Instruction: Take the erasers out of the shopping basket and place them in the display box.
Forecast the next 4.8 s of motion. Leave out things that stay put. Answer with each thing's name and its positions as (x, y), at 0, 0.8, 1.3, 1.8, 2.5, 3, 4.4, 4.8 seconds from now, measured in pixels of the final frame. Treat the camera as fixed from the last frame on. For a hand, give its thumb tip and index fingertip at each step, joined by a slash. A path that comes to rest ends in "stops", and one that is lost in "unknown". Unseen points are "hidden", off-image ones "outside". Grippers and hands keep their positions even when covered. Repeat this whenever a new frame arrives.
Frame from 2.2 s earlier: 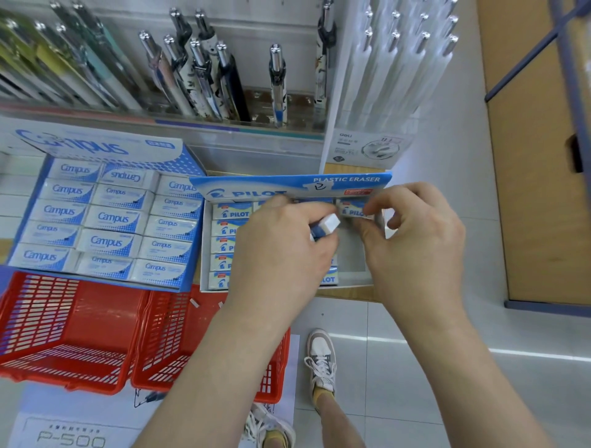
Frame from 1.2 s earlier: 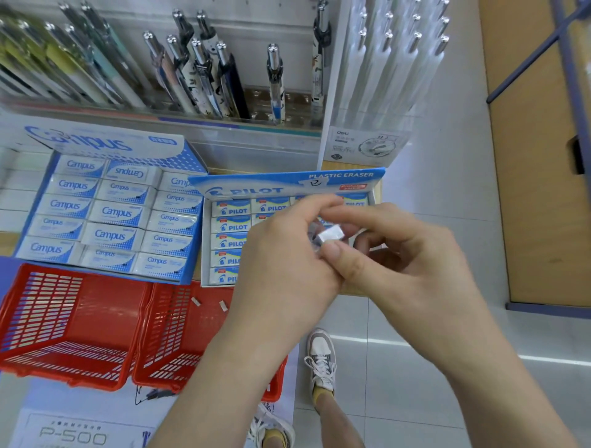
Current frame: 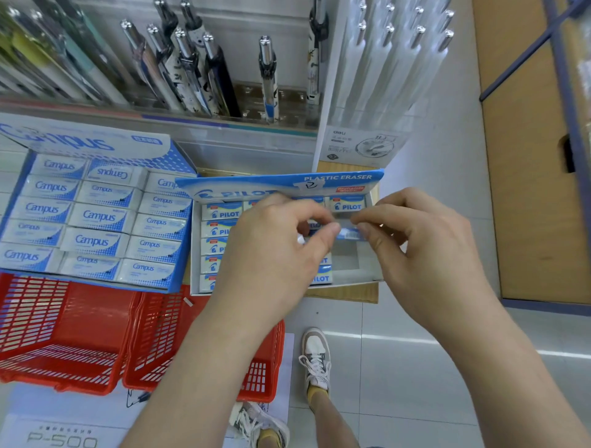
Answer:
small Pilot eraser: hidden hidden hidden (324, 250) (346, 230) (352, 227) (346, 236) (346, 236)
small Pilot eraser: hidden hidden hidden hidden (274, 246) hidden (282, 257) (321, 245)
small Pilot eraser: hidden hidden hidden hidden (286, 241) hidden (284, 229) (295, 251)
left hand: (342, 225)/(338, 217) (350, 217)/(340, 214) (337, 226)/(330, 211) (319, 183)/(322, 229) (341, 219)/(339, 219) (333, 203)/(331, 238) (292, 184)/(320, 185) (322, 208)/(327, 179)
right hand: (363, 226)/(353, 220) (349, 230)/(351, 218) (351, 229)/(356, 214) (323, 264)/(321, 241) (360, 245)/(355, 212) (356, 243)/(356, 211) (318, 277)/(315, 242) (329, 269)/(319, 237)

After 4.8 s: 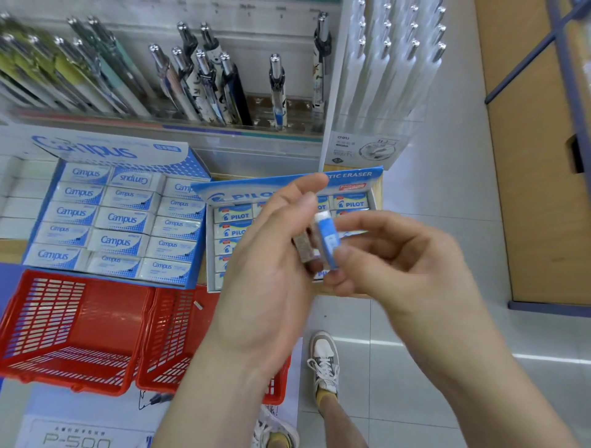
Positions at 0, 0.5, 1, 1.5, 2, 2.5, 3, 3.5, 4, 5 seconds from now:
small Pilot eraser: (327, 240) (365, 226) (367, 245) (359, 248) (358, 244) (357, 245) (356, 245) (356, 246) (356, 246) hidden
small Pilot eraser: (303, 246) (299, 241) (297, 238) (299, 239) (302, 239) (306, 239) (351, 244) (360, 262) (359, 263) hidden
left hand: (327, 206)/(332, 180) (362, 254)/(368, 226) (332, 253)/(347, 241) (347, 249)/(343, 235) (353, 244)/(326, 235) (297, 213)/(314, 203) (357, 260)/(345, 234) (346, 257)/(349, 251) (361, 247)/(346, 244) (117, 389)/(124, 383)
right hand: (334, 262)/(325, 233) (380, 233)/(368, 201) (365, 260)/(351, 234) (365, 262)/(353, 239) (362, 247)/(357, 233) (311, 281)/(322, 247) (355, 262)/(356, 227) (363, 254)/(365, 245) (375, 263)/(371, 273) (212, 371)/(199, 367)

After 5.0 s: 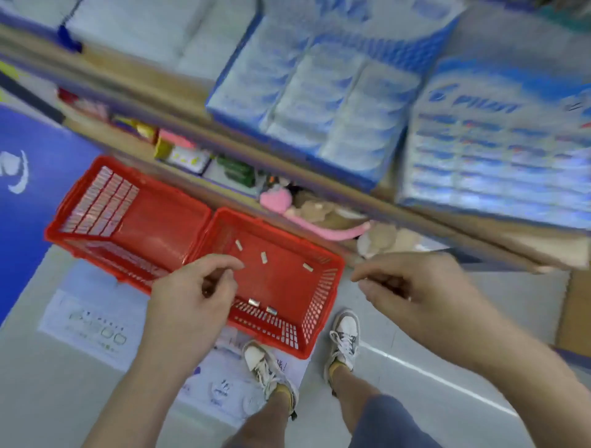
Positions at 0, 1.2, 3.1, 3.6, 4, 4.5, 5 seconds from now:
small Pilot eraser: (238, 245) (238, 245) (249, 257) (234, 266) (313, 182) outside (496, 101)
small Pilot eraser: (254, 303) hidden hidden hidden hidden (464, 140) (421, 120)
small Pilot eraser: (264, 258) (264, 258) (262, 264) (255, 282) (362, 254) (460, 185) (526, 140)
small Pilot eraser: (307, 268) hidden hidden hidden (385, 206) (486, 166) (552, 140)
left hand: (232, 276)/(249, 270) (263, 306)/(260, 299) (249, 250)/(248, 255) unknown
right hand: (358, 285)/(345, 277) (268, 267)/(260, 259) (251, 255)/(250, 255) (245, 253)/(238, 260) (315, 207)/(321, 177) outside/(557, 124) (470, 138)/(484, 122)

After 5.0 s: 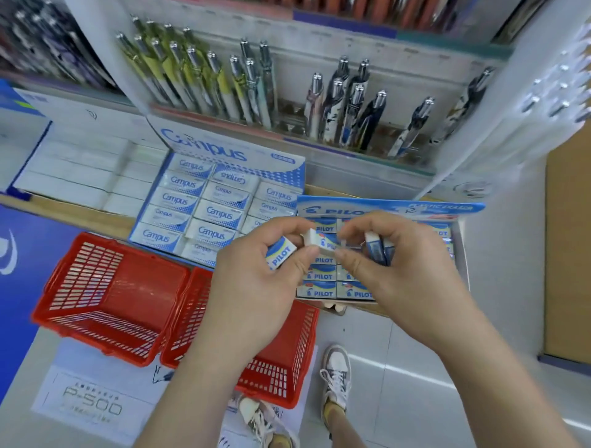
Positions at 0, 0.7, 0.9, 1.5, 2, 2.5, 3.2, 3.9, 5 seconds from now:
small Pilot eraser: (322, 243) (319, 225) (318, 223) (320, 228) stops
small Pilot eraser: (280, 253) (289, 242) (287, 243) (320, 276) (306, 278) (339, 273) (319, 247) (318, 238) hidden
small Pilot eraser: (374, 248) (350, 241) (348, 240) (369, 263) (361, 273) (367, 270) (365, 254) (351, 248) (365, 266)
small Pilot eraser: (389, 249) (389, 256) (389, 258) (389, 264) (383, 273) (382, 263) (386, 255) hidden (388, 271)
left hand: (315, 245)/(322, 229) (300, 237)/(307, 217) (300, 237)/(306, 218) (351, 274)/(335, 176) (345, 283)/(340, 252) (352, 283)/(355, 188) (330, 222)/(320, 212) (311, 243)/(309, 226) (315, 248)/(322, 211)
right hand: (331, 252)/(335, 241) (334, 242)/(337, 232) (335, 234)/(335, 232) (325, 276)/(320, 265) (320, 289)/(317, 271) (319, 290)/(334, 270) (323, 260)/(323, 234) (323, 244)/(332, 237) (316, 267)/(318, 245)

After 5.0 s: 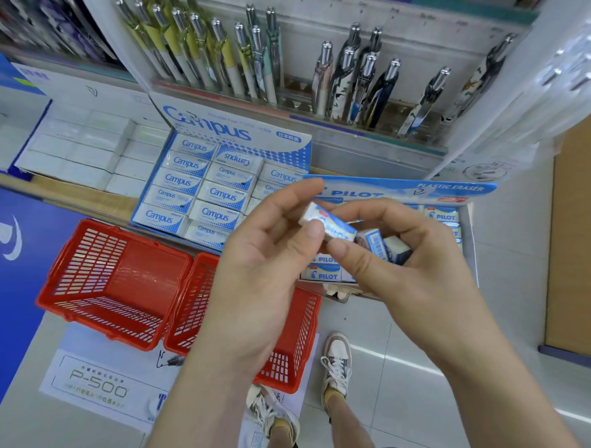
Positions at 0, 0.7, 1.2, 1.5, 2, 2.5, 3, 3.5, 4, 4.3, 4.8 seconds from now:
small Pilot eraser: (328, 224) (332, 238) (332, 242) (323, 240) stops
small Pilot eraser: (373, 245) (386, 251) (375, 247) (372, 242) (358, 250) (342, 243) (328, 258) (327, 253) stops
small Pilot eraser: (397, 249) (399, 249) (384, 245) (389, 243) (401, 241) (408, 251) (383, 264) (391, 253) (366, 259) (352, 251) (330, 272)
left hand: (321, 225)/(329, 189) (321, 238)/(317, 217) (325, 217)/(311, 237) (331, 245)/(324, 224) (362, 263)/(361, 220) (340, 244)/(344, 235) (324, 267)/(321, 239) (319, 262)/(309, 247) (377, 282)/(371, 241) (340, 261)/(343, 245) (326, 279)/(318, 254)
right hand: (322, 245)/(325, 223) (334, 256)/(341, 240) (335, 242)/(337, 229) (331, 235)/(343, 231) (358, 219)/(357, 220) (347, 253)/(350, 219) (336, 268)/(336, 247) (360, 253)/(344, 246) (381, 234)/(356, 221) (364, 260)/(350, 232) (330, 283)/(335, 264)

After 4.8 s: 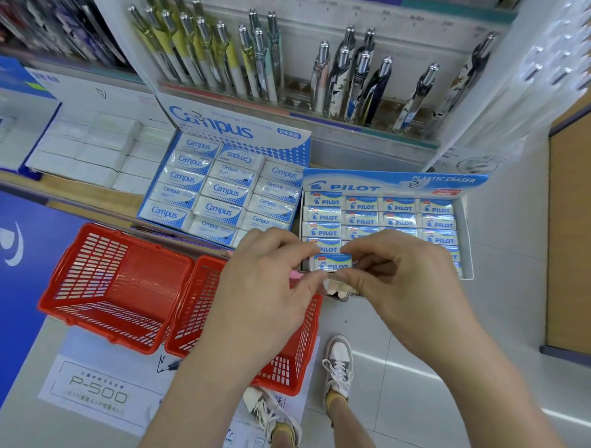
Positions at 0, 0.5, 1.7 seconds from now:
Pilot eraser display box: (386, 225) (386, 225) (383, 208)
small Pilot eraser: (331, 263) (322, 264) (313, 231)
left hand: (326, 269)/(319, 246) (317, 271)/(310, 246) (303, 240)/(302, 218)
right hand: (330, 273)/(335, 254) (331, 268)/(331, 263) (387, 266)/(431, 236)

